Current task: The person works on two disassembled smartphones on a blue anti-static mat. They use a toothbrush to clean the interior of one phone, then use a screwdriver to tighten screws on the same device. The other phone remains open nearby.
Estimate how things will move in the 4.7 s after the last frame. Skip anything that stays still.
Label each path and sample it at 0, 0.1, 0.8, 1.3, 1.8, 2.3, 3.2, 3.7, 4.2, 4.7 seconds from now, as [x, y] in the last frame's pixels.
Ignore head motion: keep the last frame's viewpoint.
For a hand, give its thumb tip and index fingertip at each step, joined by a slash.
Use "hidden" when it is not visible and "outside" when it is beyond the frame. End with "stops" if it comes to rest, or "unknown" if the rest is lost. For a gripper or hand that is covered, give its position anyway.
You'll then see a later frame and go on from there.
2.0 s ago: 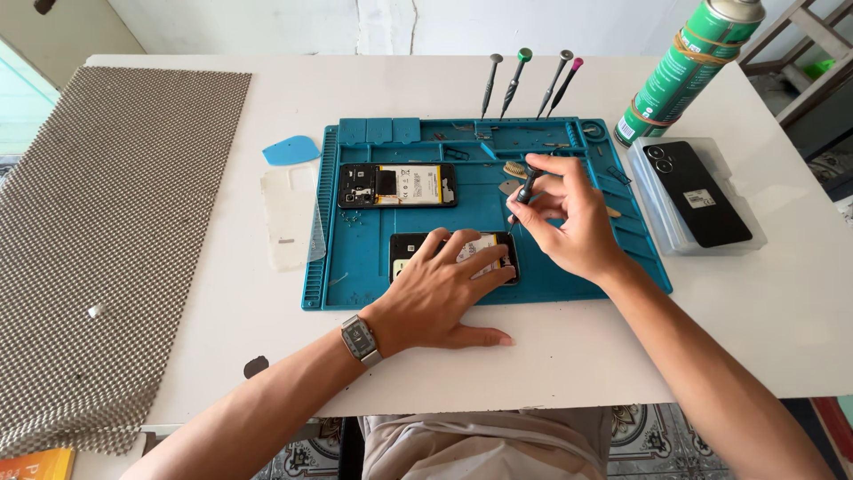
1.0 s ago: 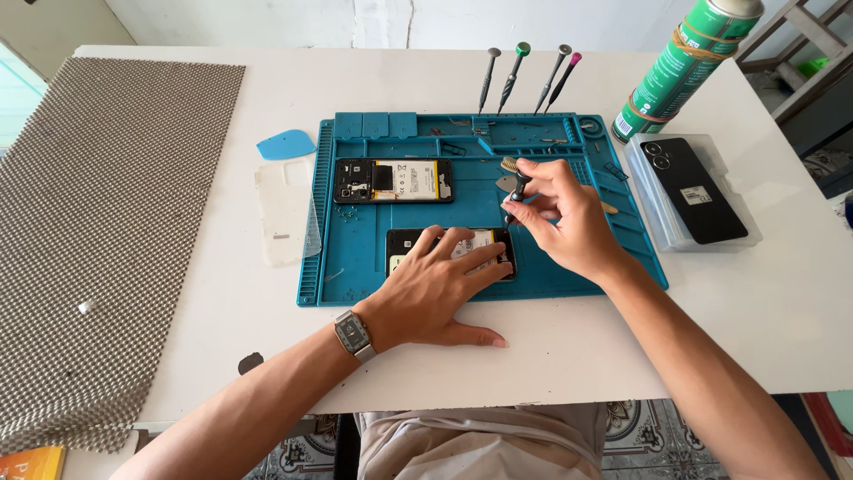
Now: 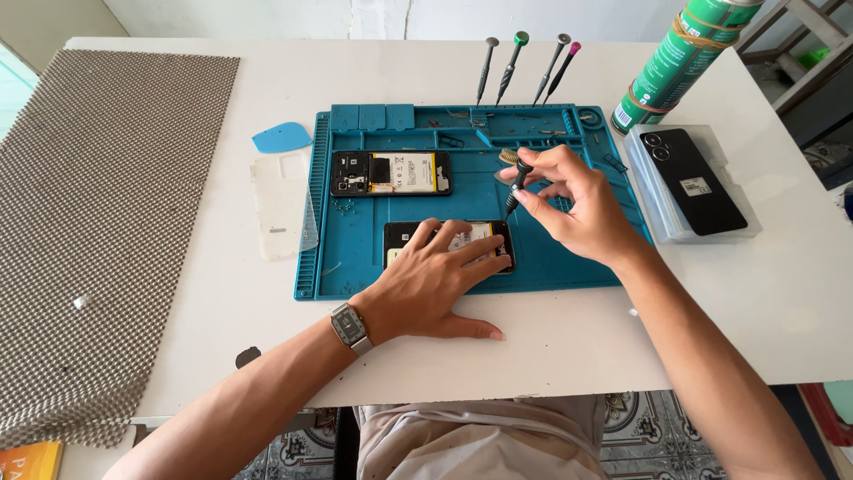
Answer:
dark grey metal precision screwdriver: [516, 191] [516, 191] [515, 190] [514, 191] [515, 189] [512, 189] [525, 179] [615, 142] [609, 157] [589, 162]
right hand: [518, 197]/[522, 161] [514, 200]/[520, 166] [517, 211]/[520, 173] [511, 206]/[519, 173] [513, 205]/[522, 171] [509, 202]/[519, 171] [512, 196]/[534, 161] [599, 148]/[626, 112] [599, 171]/[602, 134] [579, 179]/[583, 142]

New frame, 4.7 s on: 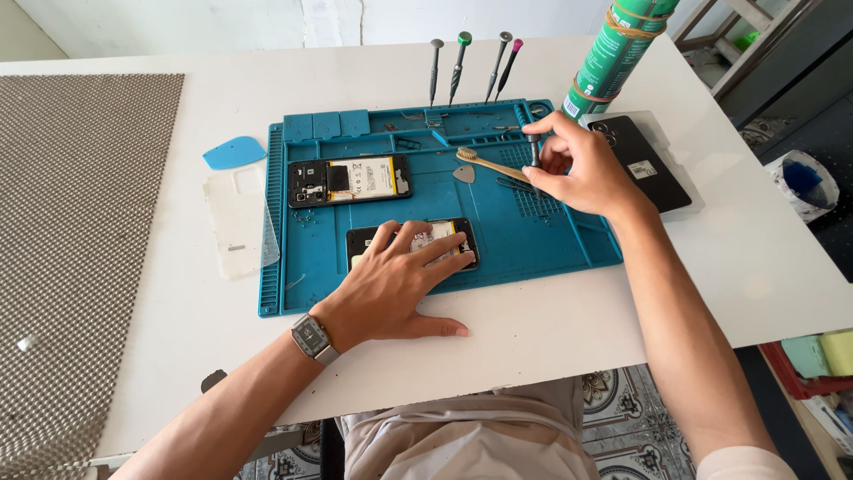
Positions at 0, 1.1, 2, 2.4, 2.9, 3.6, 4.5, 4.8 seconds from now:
dark grey metal precision screwdriver: [536, 157] [507, 174] [468, 195] [473, 191] [468, 186] [465, 191] [463, 200] [471, 191]
left hand: [466, 337]/[467, 255] [459, 278]/[449, 239] [418, 246]/[414, 235] [322, 252]/[328, 249] [441, 282]/[435, 248] [436, 261]/[432, 254] [432, 256]/[423, 252] [440, 283]/[426, 237]
right hand: [528, 174]/[527, 139] [506, 180]/[511, 133] [463, 211]/[464, 159] [468, 204]/[473, 155] [467, 197]/[474, 146] [464, 200]/[476, 147] [465, 208]/[485, 166] [473, 197]/[491, 151]

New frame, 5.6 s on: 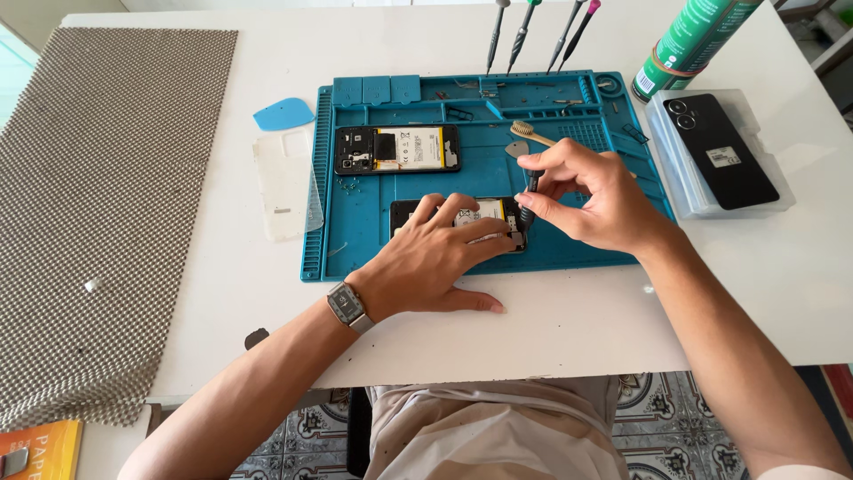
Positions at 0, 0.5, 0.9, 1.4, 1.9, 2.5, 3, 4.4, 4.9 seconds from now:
dark grey metal precision screwdriver: [529, 197] [529, 200] [534, 198] [530, 207] [527, 216] [536, 215] stops
left hand: [500, 315]/[509, 244] [500, 318]/[509, 244] [500, 318]/[509, 244] [498, 319]/[507, 247] [497, 318]/[506, 245] [496, 320]/[510, 246] [496, 320]/[508, 245] [377, 212]/[375, 210] [376, 221]/[382, 217]
right hand: [523, 203]/[526, 170] [524, 212]/[523, 175] [538, 223]/[529, 181] [539, 219]/[525, 182] [527, 240]/[531, 193] [552, 237]/[561, 201] [545, 238]/[560, 217] [545, 247]/[547, 197] [549, 243]/[546, 196]

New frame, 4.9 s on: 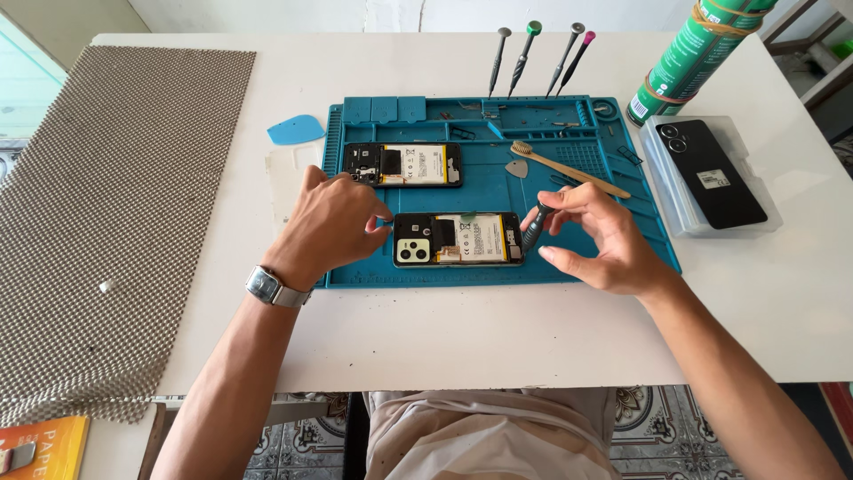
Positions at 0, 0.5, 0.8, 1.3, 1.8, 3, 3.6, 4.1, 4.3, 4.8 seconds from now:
dark grey metal precision screwdriver: [536, 227] [530, 224] [533, 214] [519, 146] [521, 154] [505, 156] [507, 159] [505, 161] [509, 160] [537, 161]
left hand: [381, 231]/[387, 226] [380, 205]/[382, 211] [448, 206]/[444, 204] [469, 197]/[481, 187] [467, 213]/[461, 199] [476, 220]/[465, 202] [474, 208]/[466, 200] [475, 209]/[465, 204] [478, 209]/[468, 201] [498, 274]/[496, 229]
right hand: [547, 255]/[545, 209] [542, 253]/[538, 204] [533, 234]/[534, 193] [519, 152]/[533, 108] [520, 162]/[542, 121] [507, 167]/[524, 117] [510, 173]/[526, 124] [508, 173]/[526, 124] [509, 172]/[530, 122] [532, 170]/[551, 128]

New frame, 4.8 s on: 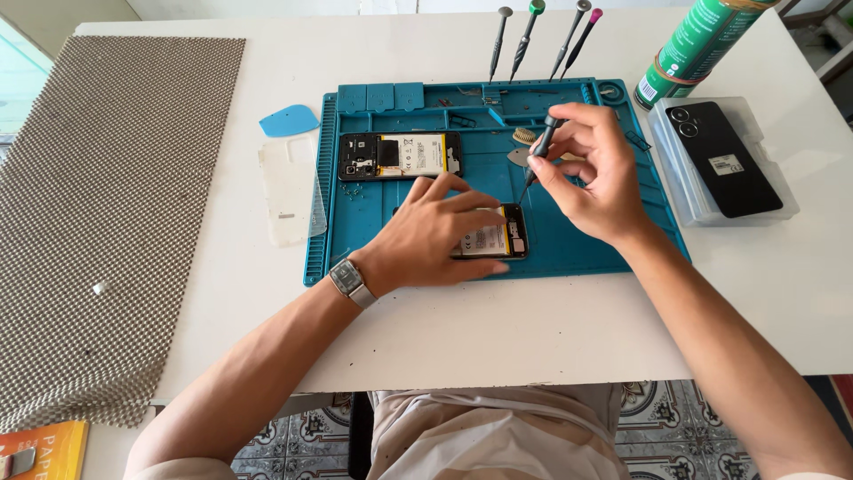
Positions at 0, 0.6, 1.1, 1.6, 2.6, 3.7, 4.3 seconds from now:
dark grey metal precision screwdriver: [540, 152] [525, 161] [521, 164] [523, 170] [522, 171] [518, 177] [515, 179]
left hand: [500, 271]/[497, 224] [500, 307]/[506, 225] [497, 312]/[506, 228] [498, 197]/[503, 173] [535, 197]/[512, 178] [535, 211]/[513, 174] [522, 203]/[499, 177]
right hand: [534, 162]/[554, 117] [520, 175]/[534, 128] [517, 180]/[529, 136] [534, 162]/[531, 156] [539, 161]/[542, 171] [528, 159]/[540, 170] [515, 175]/[531, 168]

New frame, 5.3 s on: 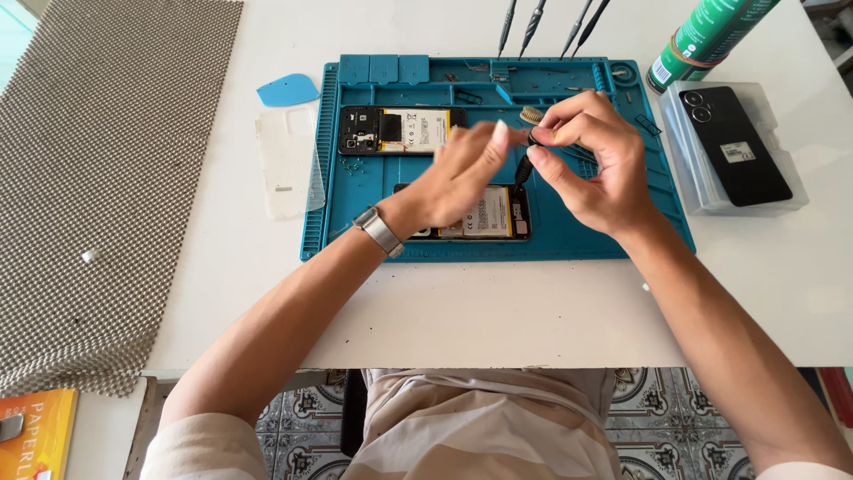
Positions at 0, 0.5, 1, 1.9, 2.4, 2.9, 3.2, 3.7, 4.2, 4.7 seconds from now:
dark grey metal precision screwdriver: [525, 163] [525, 164] [536, 153] [539, 158] stops
left hand: [500, 131]/[523, 146] [494, 125]/[512, 155] [500, 159]/[477, 169] [505, 173]/[477, 175] [502, 174]/[475, 175] [501, 172]/[474, 174] [501, 171]/[474, 175] [506, 173]/[482, 167] [507, 176]/[481, 174] [528, 198]/[511, 169]
right hand: [532, 150]/[549, 152] [522, 162]/[547, 152] [532, 150]/[555, 119] [532, 153]/[552, 122] [544, 176]/[554, 146] [549, 168]/[569, 150] [554, 165]/[573, 144] [549, 167]/[560, 149] [540, 170]/[558, 148] [548, 169]/[564, 153]

